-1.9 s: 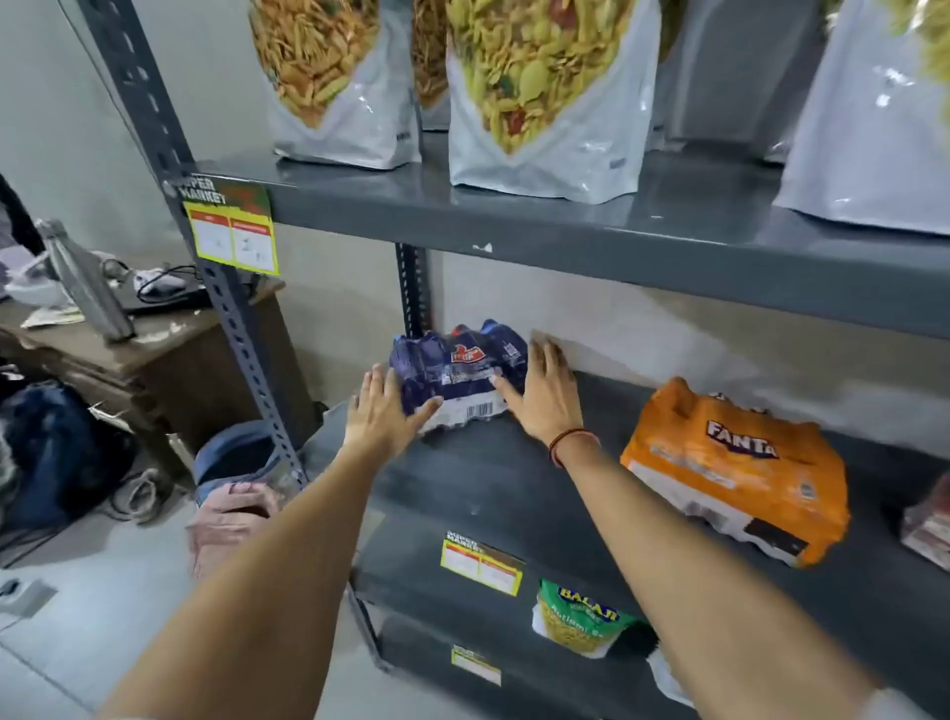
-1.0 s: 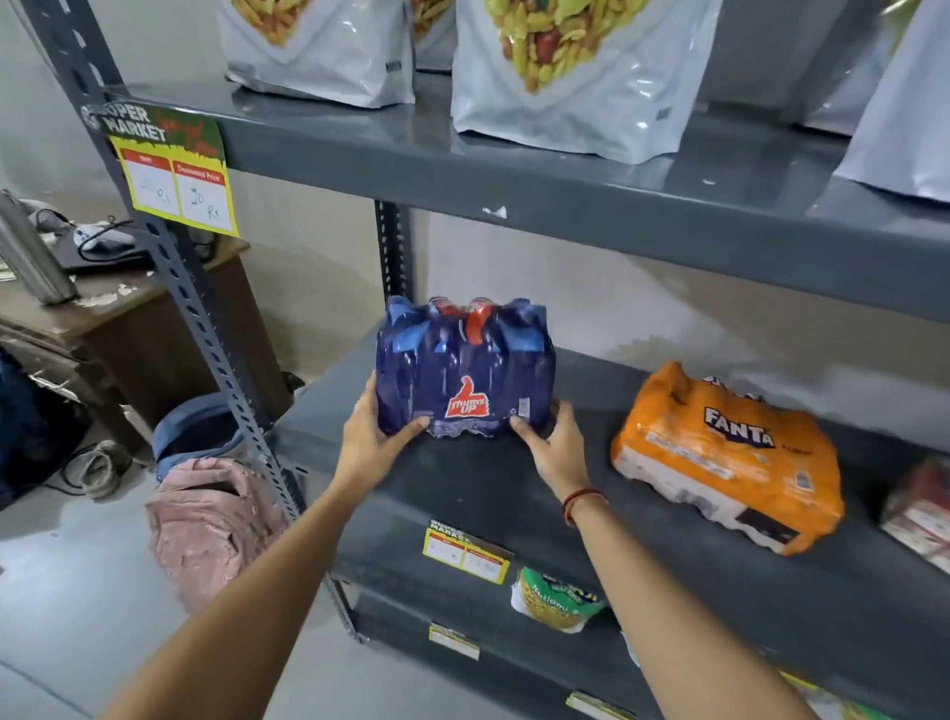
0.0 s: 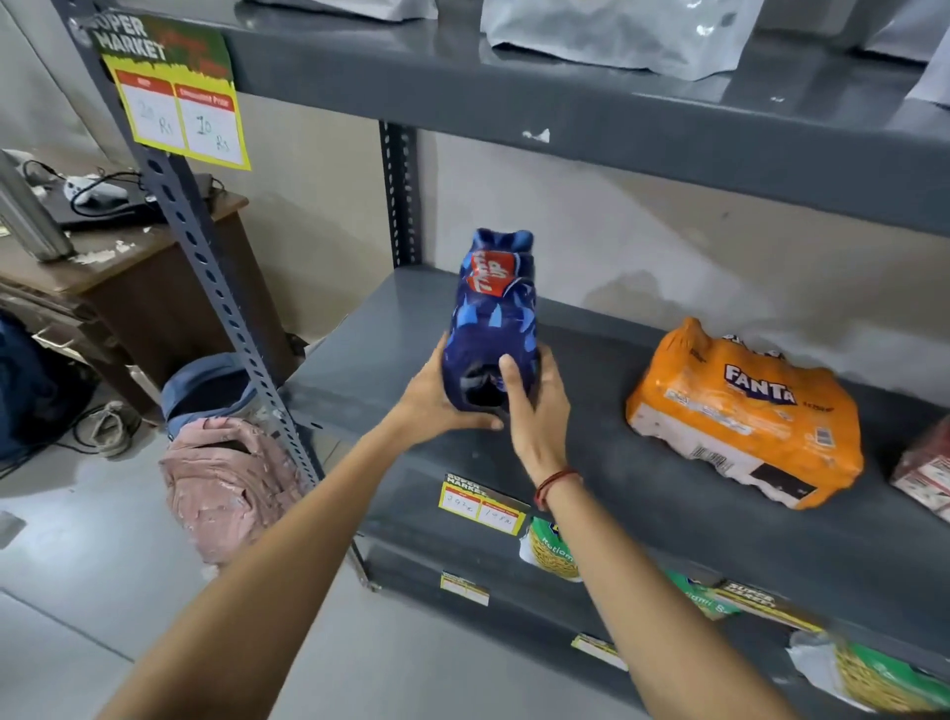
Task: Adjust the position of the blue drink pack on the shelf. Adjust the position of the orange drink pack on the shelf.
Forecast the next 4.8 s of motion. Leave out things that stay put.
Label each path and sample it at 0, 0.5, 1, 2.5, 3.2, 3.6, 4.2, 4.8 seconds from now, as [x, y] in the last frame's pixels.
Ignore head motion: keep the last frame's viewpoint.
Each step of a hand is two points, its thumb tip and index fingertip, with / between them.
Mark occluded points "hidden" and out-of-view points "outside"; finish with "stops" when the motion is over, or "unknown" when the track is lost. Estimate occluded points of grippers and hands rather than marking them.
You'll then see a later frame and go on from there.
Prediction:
blue Thums Up bottle pack: [491, 319] [487, 326] [472, 315] [412, 361] stops
orange Fanta bottle pack: [747, 414] [747, 414] [747, 414] [747, 414] [756, 411] [738, 441] [759, 427] [735, 421]
left hand: [500, 423]/[471, 330] [427, 350]/[407, 336] [418, 324]/[407, 313] [618, 476]/[615, 471] [713, 365]/[669, 354] [669, 464]/[623, 415] [820, 538]/[675, 409] [631, 437]/[627, 378]
right hand: [503, 360]/[518, 347] [528, 348]/[578, 336] [501, 368]/[535, 351] [726, 426]/[740, 413] [823, 441]/[817, 428] [790, 535]/[830, 478] [905, 430]/[824, 418] [747, 481]/[739, 460]

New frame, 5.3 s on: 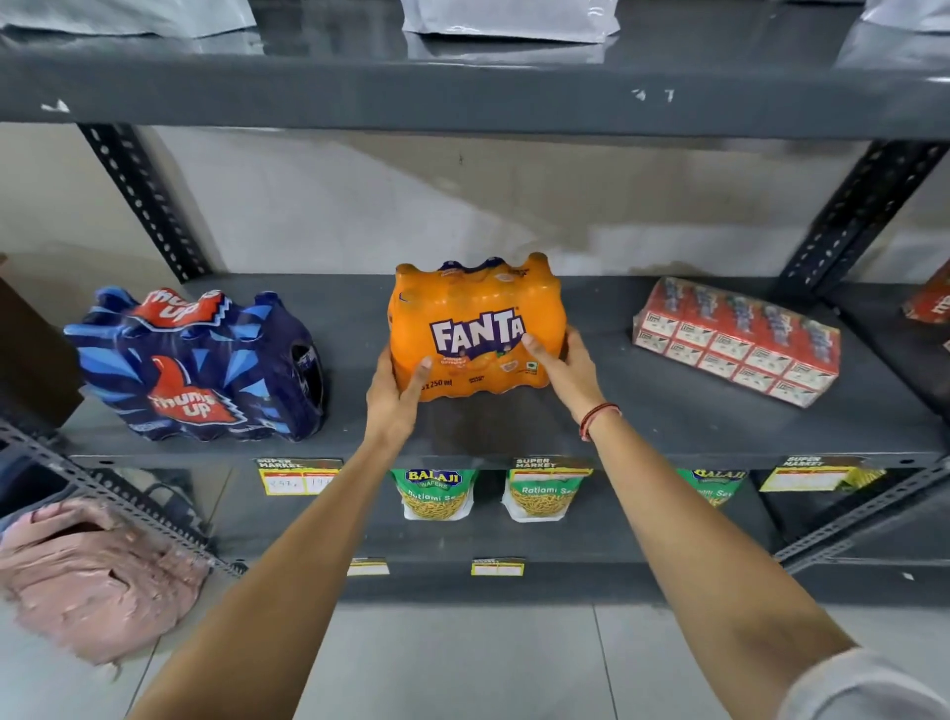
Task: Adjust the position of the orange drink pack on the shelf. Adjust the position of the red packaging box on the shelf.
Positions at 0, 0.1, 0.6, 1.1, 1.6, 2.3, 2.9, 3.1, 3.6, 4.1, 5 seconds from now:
orange Fanta bottle pack: [477, 330] [481, 335] [482, 365] stops
red Maaza carton multipack: [736, 341] [736, 341] [736, 341] [736, 341] [736, 341] [733, 336] [735, 352] [728, 358] [743, 353] [790, 353] [722, 334]
left hand: [429, 356]/[401, 340] [430, 361]/[402, 344] [425, 401]/[397, 370] [422, 406]/[395, 374] [583, 462]/[591, 444] [689, 303]/[656, 311] [675, 361]/[636, 336] [671, 381]/[633, 356] [842, 438]/[729, 355] [795, 441]/[749, 344] [684, 362]/[658, 344]
right hand: [525, 336]/[550, 324] [530, 345]/[557, 330] [538, 392]/[565, 371] [536, 397]/[566, 374] [644, 368]/[655, 354] [799, 336]/[789, 374] [805, 382]/[821, 361] [789, 398]/[815, 371] [854, 310]/[823, 321] [885, 393]/[832, 418] [796, 286]/[800, 301]

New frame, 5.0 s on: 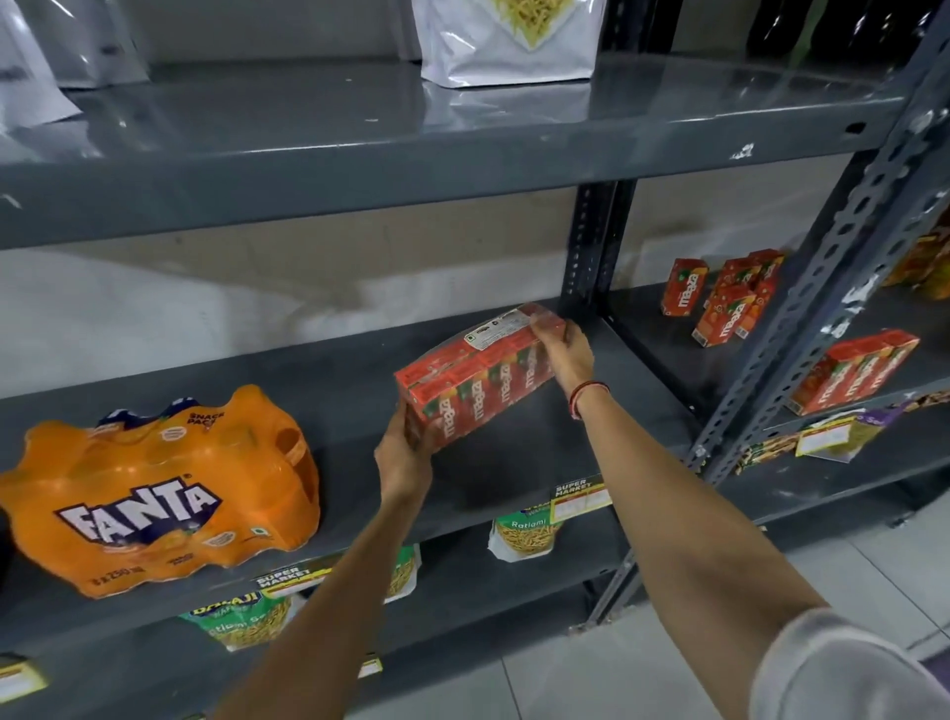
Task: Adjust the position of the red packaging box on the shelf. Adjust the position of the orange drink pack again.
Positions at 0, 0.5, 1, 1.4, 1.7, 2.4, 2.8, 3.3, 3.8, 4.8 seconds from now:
orange Fanta bottle pack: [163, 493] [163, 493] [163, 493] [163, 493] [163, 493] [163, 493] [163, 493] [173, 491] [254, 473] [272, 467]
red Maaza carton multipack: [478, 376] [484, 392] [494, 421] [530, 412] [562, 408] [577, 404] [601, 395] stops
left hand: [436, 417]/[416, 400] [420, 439]/[405, 433] [413, 482]/[403, 483] [454, 465]/[439, 481] [494, 456]/[478, 468] [473, 479]/[462, 458] [206, 578]/[161, 552] [143, 573]/[60, 547] [210, 554]/[148, 531] [220, 546]/[181, 528]
right hand: [527, 317]/[549, 326] [542, 379]/[551, 381] [557, 416]/[570, 429] [596, 402]/[608, 411] [634, 395]/[655, 401] [632, 420]/[656, 413] [323, 503]/[358, 467] [251, 530]/[298, 474] [327, 512]/[361, 463] [343, 507]/[378, 458]

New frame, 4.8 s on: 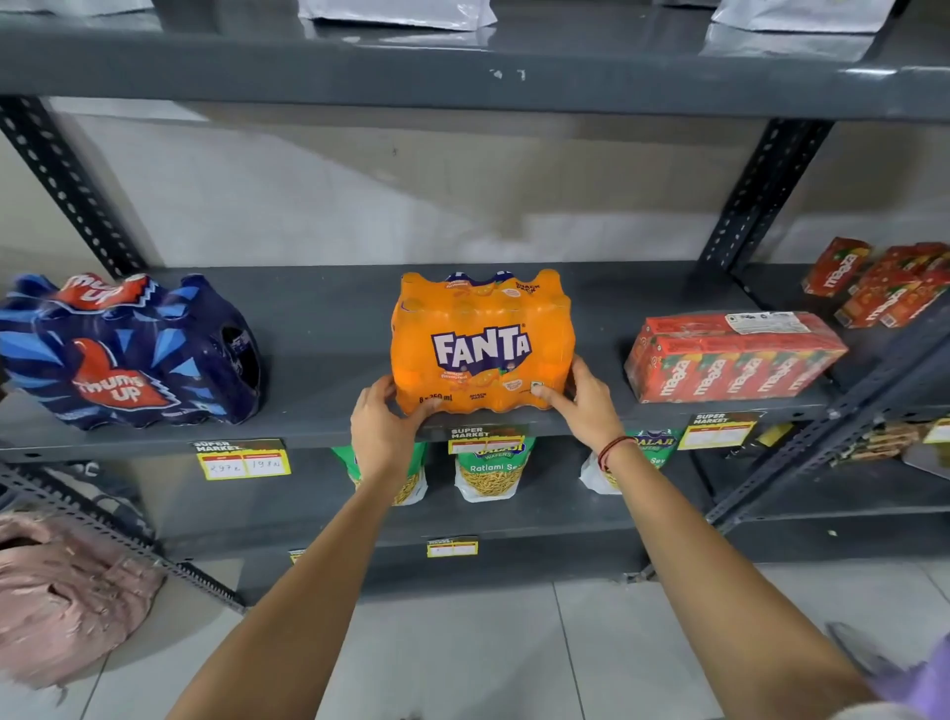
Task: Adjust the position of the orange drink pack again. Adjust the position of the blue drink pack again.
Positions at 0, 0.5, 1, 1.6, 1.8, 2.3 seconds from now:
blue Thums Up bottle pack: [131, 352] [131, 352] [147, 349] [213, 352] stops
left hand: [443, 393]/[403, 377] [237, 409]/[218, 399] [37, 378]/[48, 379] [131, 392]/[120, 384] [131, 392]/[117, 384] [143, 399]/[130, 392]
right hand: [530, 387]/[554, 357] [397, 389]/[416, 370] [193, 397]/[233, 357] [264, 394]/[293, 359] [264, 394]/[294, 360] [266, 397]/[300, 367]

